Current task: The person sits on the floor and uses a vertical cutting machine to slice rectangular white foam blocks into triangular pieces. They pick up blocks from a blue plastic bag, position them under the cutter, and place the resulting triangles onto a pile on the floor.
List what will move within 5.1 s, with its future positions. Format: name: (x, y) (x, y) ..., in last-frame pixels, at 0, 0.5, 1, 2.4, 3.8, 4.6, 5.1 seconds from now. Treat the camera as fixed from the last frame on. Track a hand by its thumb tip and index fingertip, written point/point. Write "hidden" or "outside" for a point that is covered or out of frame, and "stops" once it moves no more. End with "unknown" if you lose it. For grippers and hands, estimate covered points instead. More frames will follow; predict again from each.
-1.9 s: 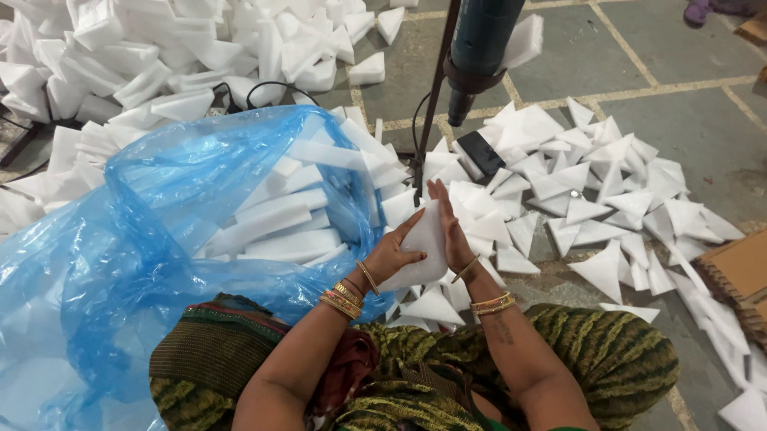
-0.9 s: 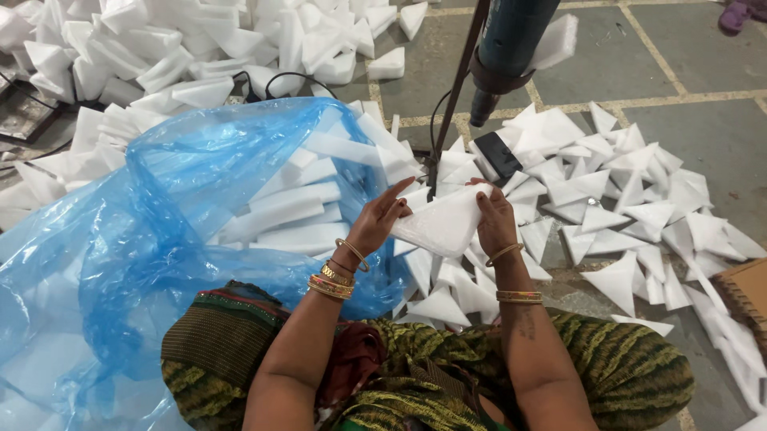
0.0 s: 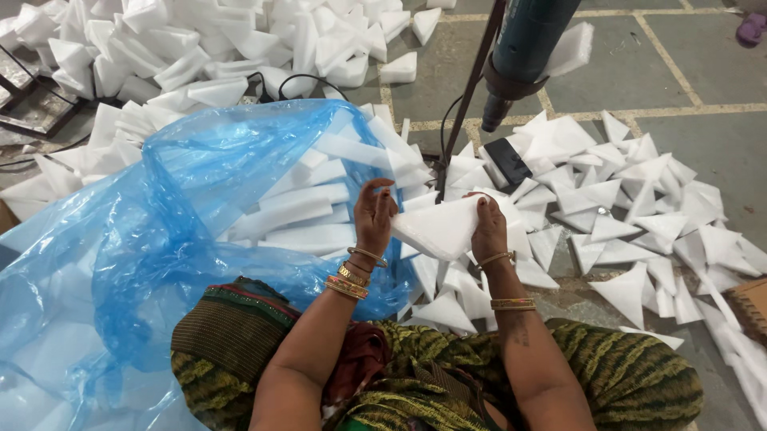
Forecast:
white foam corner cap: (441, 227) (450, 226) (330, 55) hidden hidden hidden hidden
long white foam strip: (306, 239) (306, 239) (306, 239) (306, 239) (326, 239) (389, 214) (407, 225)
white foam triangle: hidden hidden (415, 207) (415, 207) (445, 225) (424, 199) (429, 216)
left hand: (390, 191)/(394, 183) (416, 224)/(416, 194) (311, 92)/(299, 91) (323, 256)/(317, 235) (353, 266)/(344, 245) (389, 193)/(389, 179) (403, 207)/(407, 194)
right hand: (484, 199)/(471, 196) (490, 201)/(472, 202) (456, 232)/(456, 236) (459, 307)/(467, 295) (470, 207)/(464, 207) (453, 215)/(444, 212) (442, 221)/(439, 200)

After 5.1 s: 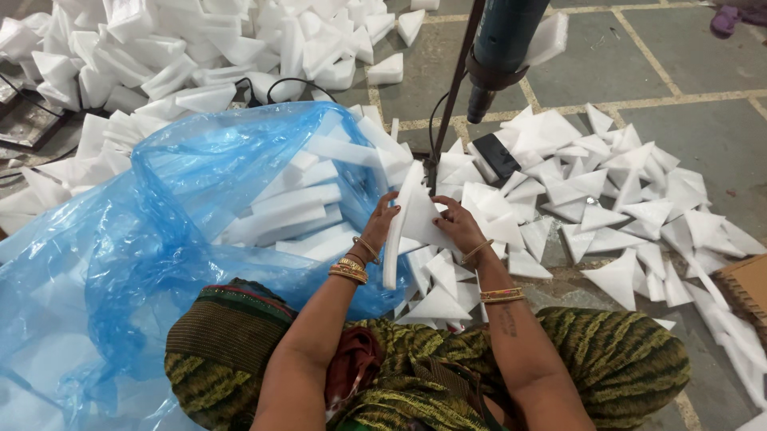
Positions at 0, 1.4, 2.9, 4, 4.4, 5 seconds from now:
long white foam strip: (399, 224) (452, 187) (408, 247) (410, 213) (432, 203) (397, 224)
white foam triangle: (422, 218) (468, 168) (430, 212) (444, 181) (463, 160) (426, 194)
left hand: (396, 209)/(399, 196) (444, 154)/(456, 140) (415, 219)/(411, 194) (426, 208)/(431, 189) (447, 172)/(450, 149) (406, 233)/(401, 192)
right hand: (435, 222)/(432, 201) (478, 166)/(474, 150) (435, 215)/(438, 193) (448, 205)/(457, 179) (463, 178)/(480, 153) (431, 222)/(445, 187)

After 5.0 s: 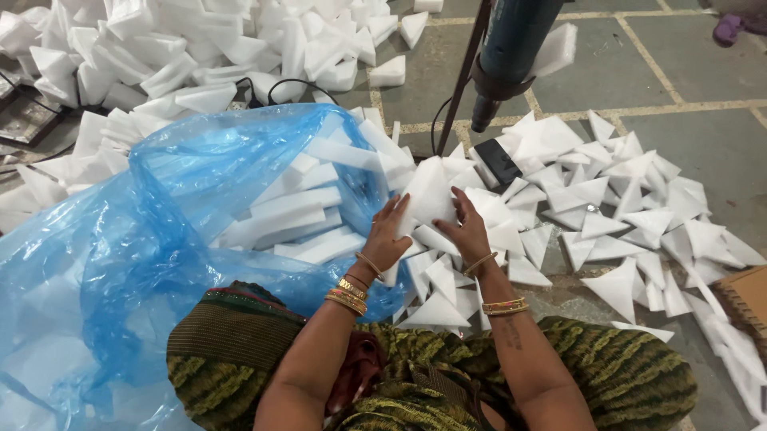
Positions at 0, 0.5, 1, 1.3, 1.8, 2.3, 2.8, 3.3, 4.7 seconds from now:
long white foam strip: (401, 227) (381, 231) (367, 211) (374, 209) (373, 223) (396, 229) (396, 242) (408, 244) (463, 203)
white foam triangle: (430, 196) (404, 241) (397, 230) (402, 234) (393, 247) (410, 264) (417, 261) (430, 265) (486, 228)
white foam triangle: hidden hidden hidden hidden (448, 241) (414, 220) (412, 219) (432, 217) (493, 175)
left hand: (410, 236)/(406, 195) (369, 203)/(380, 205) (364, 199)/(361, 182) (367, 192)/(369, 180) (373, 197)/(371, 191) (395, 208)/(384, 191) (402, 216)/(396, 195) (410, 220)/(407, 194) (459, 163)/(468, 149)
right hand: (436, 225)/(451, 191) (420, 245)/(417, 235) (432, 269)/(438, 241) (433, 296)/(433, 274) (460, 253)/(464, 249) (412, 233)/(414, 214) (421, 232)/(424, 204) (441, 220)/(441, 200) (502, 169)/(499, 147)

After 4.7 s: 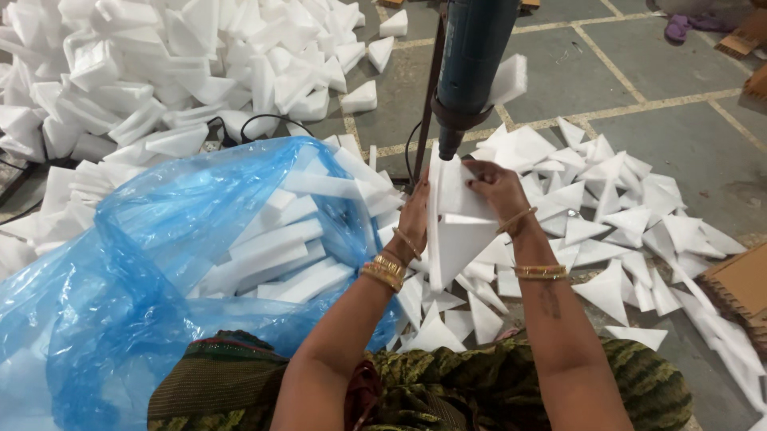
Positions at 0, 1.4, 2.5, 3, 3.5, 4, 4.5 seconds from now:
long white foam strip: (435, 221) (400, 292) (439, 260) (438, 263) (444, 249) (437, 185) (440, 243)
white foam triangle: (460, 244) (397, 241) (423, 260) (422, 260) (425, 243) (421, 174) (424, 235)
left hand: (427, 183)/(435, 168) (404, 256)/(428, 248) (425, 273)/(416, 227) (423, 275)/(416, 228) (421, 252)/(418, 210) (424, 178)/(423, 136) (423, 245)/(422, 203)
right hand: (469, 185)/(464, 164) (452, 228)/(432, 210) (454, 216)/(448, 211) (443, 223)/(436, 217) (470, 200)/(435, 201) (463, 138)/(449, 128) (448, 204)/(437, 189)

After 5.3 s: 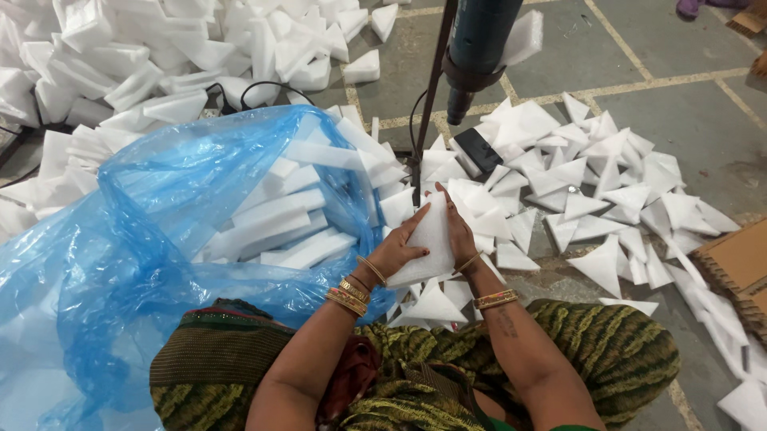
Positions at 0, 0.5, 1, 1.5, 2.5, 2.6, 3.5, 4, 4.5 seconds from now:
long white foam strip: (439, 249) (444, 252) (425, 230) (390, 232) (435, 244) (436, 244) (443, 164) (434, 241) (438, 256)
white foam triangle: (424, 244) (428, 245) (411, 217) (389, 201) hidden hidden hidden hidden hidden
white foam triangle: hidden hidden hidden hidden (419, 231) (420, 230) (425, 154) (421, 234) (427, 248)
left hand: (429, 254)/(430, 204) (433, 261)/(442, 211) (413, 228)/(407, 179) (381, 207)/(367, 173) (416, 237)/(414, 197) (417, 236)/(416, 198) (426, 150)/(427, 117) (421, 233)/(421, 195) (428, 250)/(435, 209)
right hand: (452, 202)/(437, 185) (469, 191)/(443, 173) (437, 214)/(423, 198) (408, 246)/(407, 205) (444, 208)/(433, 194) (447, 205)/(433, 193) (469, 125)/(446, 123) (444, 208)/(437, 193) (457, 215)/(445, 190)

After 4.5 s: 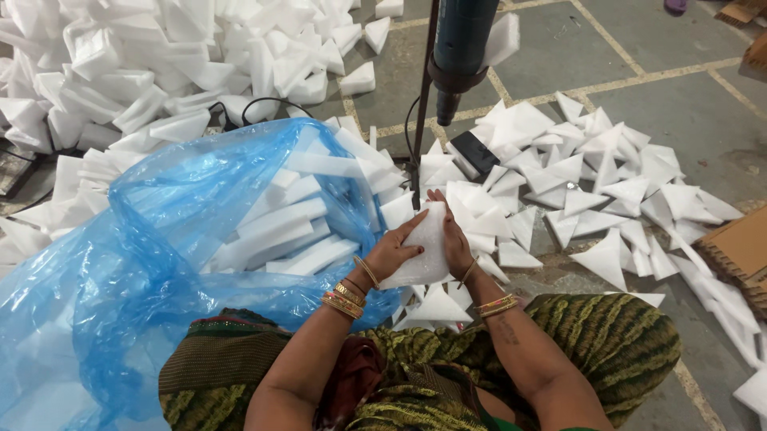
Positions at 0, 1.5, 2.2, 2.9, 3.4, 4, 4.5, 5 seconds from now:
long white foam strip: (433, 256) (438, 213) (437, 254) (396, 226) (425, 208) (383, 252) hidden hidden
white foam triangle: (421, 249) (427, 206) (424, 247) (398, 212) (423, 196) (384, 242) hidden hidden
left hand: (422, 251)/(427, 210) (427, 206)/(426, 159) (422, 247)/(428, 204) (413, 239)/(421, 197) (399, 221)/(383, 184) (358, 240)/(354, 240) (300, 203)/(284, 196) (315, 276)/(310, 265)
right hand: (448, 214)/(436, 191) (481, 158)/(446, 163) (447, 196)/(436, 190) (440, 215)/(435, 213) (465, 200)/(459, 192) (448, 226)/(453, 221) (429, 271)/(433, 264) (454, 256)/(473, 223)

